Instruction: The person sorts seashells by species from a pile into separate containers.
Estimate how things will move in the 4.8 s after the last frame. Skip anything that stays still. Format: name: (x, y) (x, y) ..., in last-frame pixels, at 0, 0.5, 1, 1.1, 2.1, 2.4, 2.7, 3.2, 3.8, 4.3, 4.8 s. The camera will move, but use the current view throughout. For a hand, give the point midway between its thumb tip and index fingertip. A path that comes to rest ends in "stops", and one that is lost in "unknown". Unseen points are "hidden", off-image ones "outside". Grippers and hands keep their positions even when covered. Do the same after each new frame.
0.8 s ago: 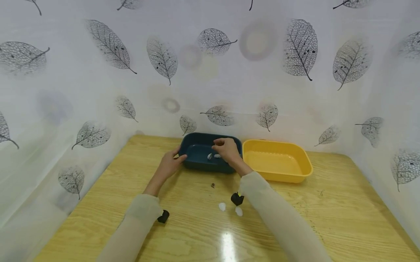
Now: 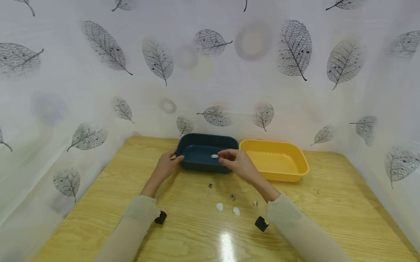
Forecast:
white ribbed seashell: (236, 211) (236, 211) (236, 211) (236, 211) (236, 210) (236, 210) (236, 211) (237, 210) (238, 203) (238, 183) (232, 167)
right hand: (218, 158) (228, 183) (238, 202) (238, 204) (235, 214) (235, 215) (234, 215) (236, 214) (239, 206) (238, 185) (233, 169)

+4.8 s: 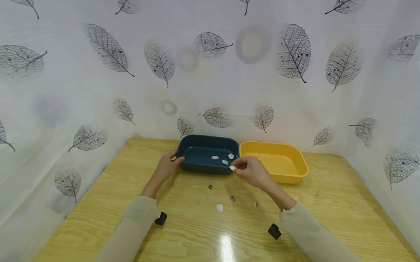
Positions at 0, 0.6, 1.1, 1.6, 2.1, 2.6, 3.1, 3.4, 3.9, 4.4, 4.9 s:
white ribbed seashell: (232, 167) (225, 155) (219, 150) (214, 147) (208, 157) stops
right hand: (233, 170) (225, 156) (219, 152) (213, 147) (210, 145) (214, 149) (220, 167) (223, 180) (224, 193) (220, 205) (220, 208)

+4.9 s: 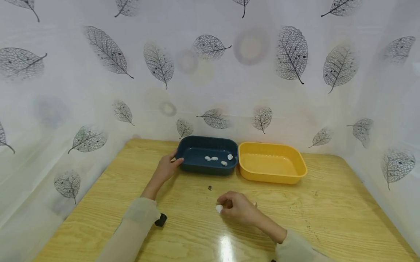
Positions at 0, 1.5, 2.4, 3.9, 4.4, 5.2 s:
white ribbed seashell: (219, 208) (219, 209) (217, 195) (208, 152) (200, 151) (200, 151)
right hand: (219, 209) (219, 211) (217, 197) (206, 153) (205, 145) (220, 144)

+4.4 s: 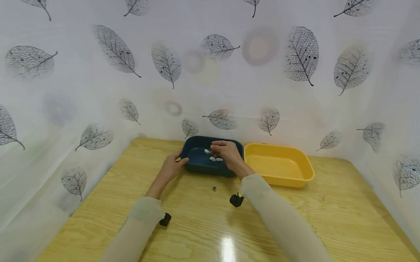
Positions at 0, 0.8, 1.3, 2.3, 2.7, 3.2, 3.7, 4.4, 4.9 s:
right hand: (210, 145) (226, 145) (237, 147) (256, 180) (260, 192) (260, 204) (258, 206) (259, 210) (258, 211)

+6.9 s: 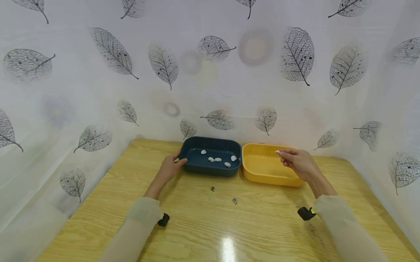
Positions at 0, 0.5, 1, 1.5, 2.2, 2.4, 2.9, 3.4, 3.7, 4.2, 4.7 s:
small pale spiral shell: (278, 152) (274, 151) (268, 165) stops
right hand: (278, 152) (274, 151) (276, 151) (271, 156) (252, 180) (249, 185) (241, 194) (237, 200) (236, 202) stops

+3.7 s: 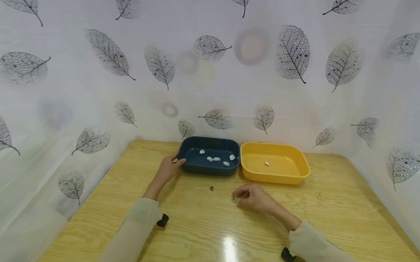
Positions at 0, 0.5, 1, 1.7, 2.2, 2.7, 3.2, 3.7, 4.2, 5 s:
small grey spiral shell: (234, 199) (234, 200) (234, 201) (235, 201) (234, 202) (244, 185) (265, 162) (277, 155) (280, 153) (276, 163)
right hand: (234, 201) (233, 202) (232, 202) (235, 203) (234, 204) (243, 186) (265, 162) (277, 154) (279, 153) (274, 155)

